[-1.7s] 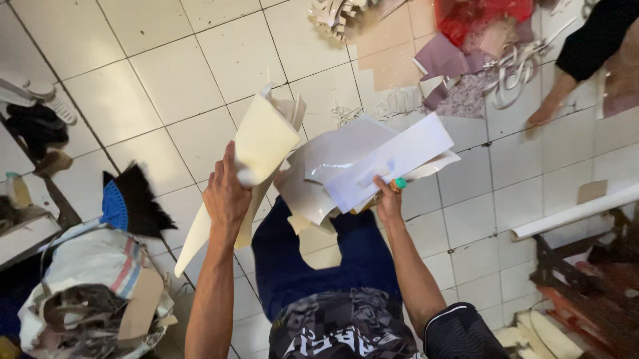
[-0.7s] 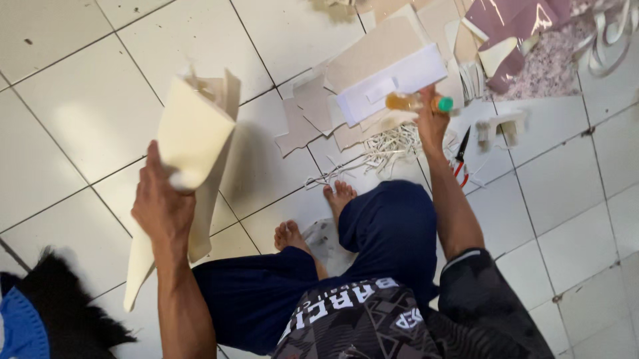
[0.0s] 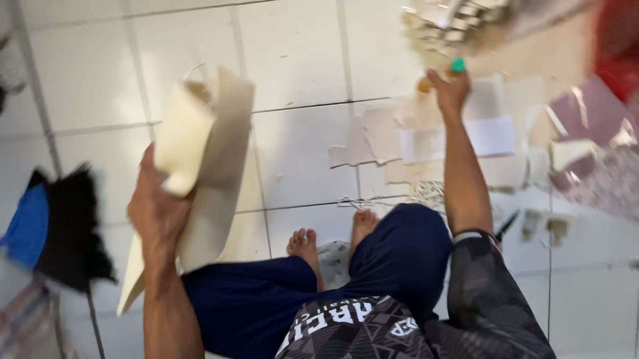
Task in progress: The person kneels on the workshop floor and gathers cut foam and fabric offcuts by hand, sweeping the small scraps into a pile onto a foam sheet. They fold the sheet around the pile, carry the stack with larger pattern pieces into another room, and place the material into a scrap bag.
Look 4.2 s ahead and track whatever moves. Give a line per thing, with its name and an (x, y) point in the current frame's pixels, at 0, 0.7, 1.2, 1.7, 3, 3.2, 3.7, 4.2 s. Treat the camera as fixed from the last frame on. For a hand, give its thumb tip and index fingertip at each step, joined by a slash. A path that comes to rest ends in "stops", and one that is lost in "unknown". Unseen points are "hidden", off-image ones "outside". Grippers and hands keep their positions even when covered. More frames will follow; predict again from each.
cream foam sheet: (198, 165) outside outside outside outside outside outside outside
small bottle with green cap: (440, 76) (423, 72) stops
white woven sack of scraps: (28, 324) (28, 324) (28, 324) (28, 324) outside (11, 307) outside outside
left hand: (197, 177)/(153, 143) (15, 285)/outside unknown
right hand: (420, 52)/(447, 50) (69, 293)/outside unknown

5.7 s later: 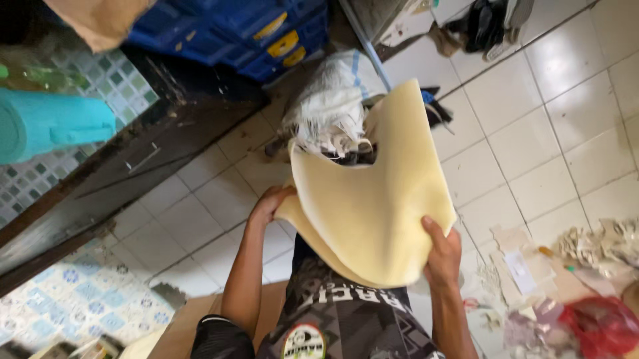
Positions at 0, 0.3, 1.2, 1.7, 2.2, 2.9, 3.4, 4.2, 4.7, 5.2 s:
cream foam sheet: (379, 204) (373, 212) (393, 261) (395, 259) (488, 159) stops
white woven sack of scraps: (334, 110) (334, 110) (349, 122) (349, 124) (349, 124) (338, 116) (349, 111) (345, 110) (345, 123) (337, 122)
left hand: (297, 190)/(300, 194) (322, 218)/(329, 202) (343, 125)/(341, 112) (329, 153)/(340, 141) (301, 141)/(286, 121) (314, 148)/(312, 143) (338, 99)/(341, 77) (293, 129)/(285, 120) (319, 173)/(314, 179) (290, 171)/(288, 170)
right hand: (423, 216)/(419, 205) (413, 228)/(413, 233) (409, 285)/(418, 277) (419, 282)/(426, 275) (375, 224)/(387, 206) (302, 114)/(302, 96) (314, 141)/(322, 123) (328, 114)/(335, 104) (388, 153)/(389, 156) (396, 164)/(395, 165)

